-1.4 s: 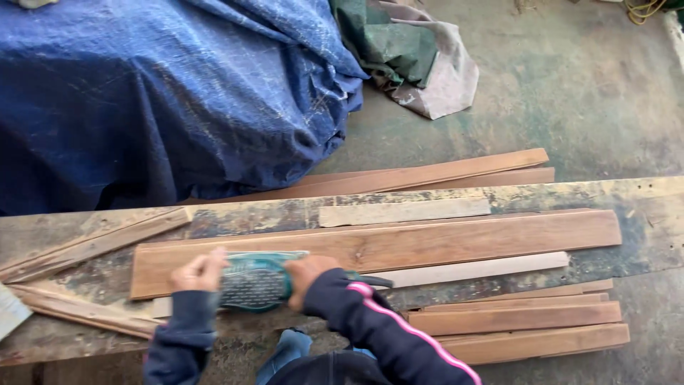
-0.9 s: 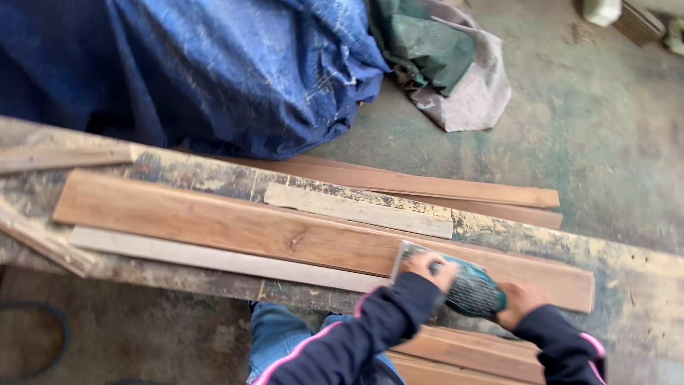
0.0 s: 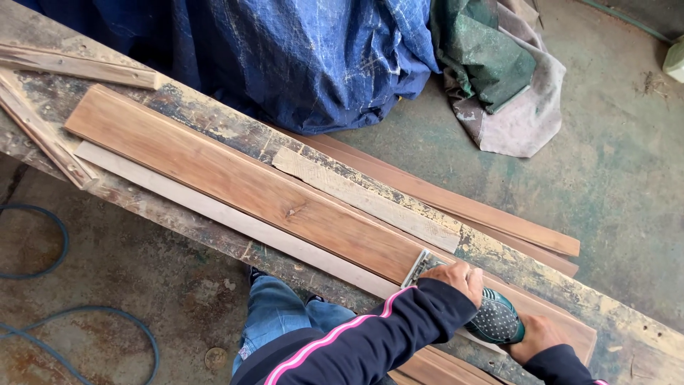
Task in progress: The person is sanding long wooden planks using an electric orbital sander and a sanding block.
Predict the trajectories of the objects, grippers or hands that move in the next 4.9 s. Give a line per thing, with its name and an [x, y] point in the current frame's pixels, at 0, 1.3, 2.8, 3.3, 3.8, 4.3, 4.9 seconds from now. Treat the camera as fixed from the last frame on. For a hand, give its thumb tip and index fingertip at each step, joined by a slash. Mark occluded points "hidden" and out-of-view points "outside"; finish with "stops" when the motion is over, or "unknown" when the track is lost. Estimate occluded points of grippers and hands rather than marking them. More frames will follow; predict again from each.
teal electric orbital sander: [483, 310] [378, 258] [214, 165] [155, 138] [111, 122] [142, 148] [457, 291]
left hand: [479, 271]/[466, 279] [356, 214]/[353, 224] [185, 114]/[192, 133] [132, 90]/[139, 111] [94, 81]/[108, 96] [132, 106]/[140, 121] [445, 266]/[431, 265]
right hand: [499, 339]/[509, 327] [400, 282]/[406, 269] [230, 191]/[244, 178] [172, 160]/[184, 150] [130, 148]/[148, 138] [161, 183]/[181, 172] [490, 325]/[491, 303]

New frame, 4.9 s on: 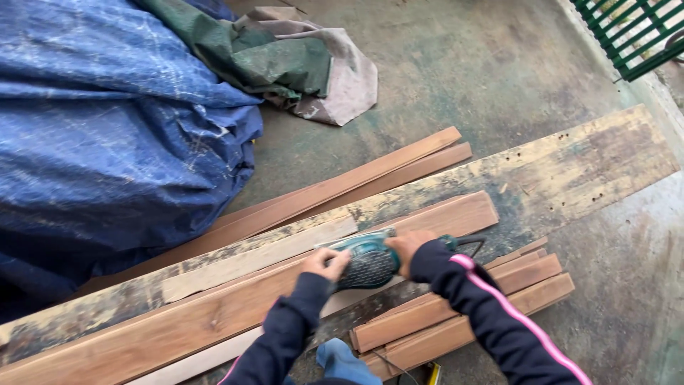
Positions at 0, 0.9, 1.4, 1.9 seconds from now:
teal electric orbital sander: [366, 263] [478, 201] [472, 200] [454, 207]
left hand: [345, 253]/[339, 260] [455, 183]/[452, 199] [446, 186]/[445, 200] [427, 193]/[427, 205]
right hand: [400, 267]/[390, 250] [511, 204]/[485, 194] [501, 202]/[476, 190] [484, 208]/[454, 193]

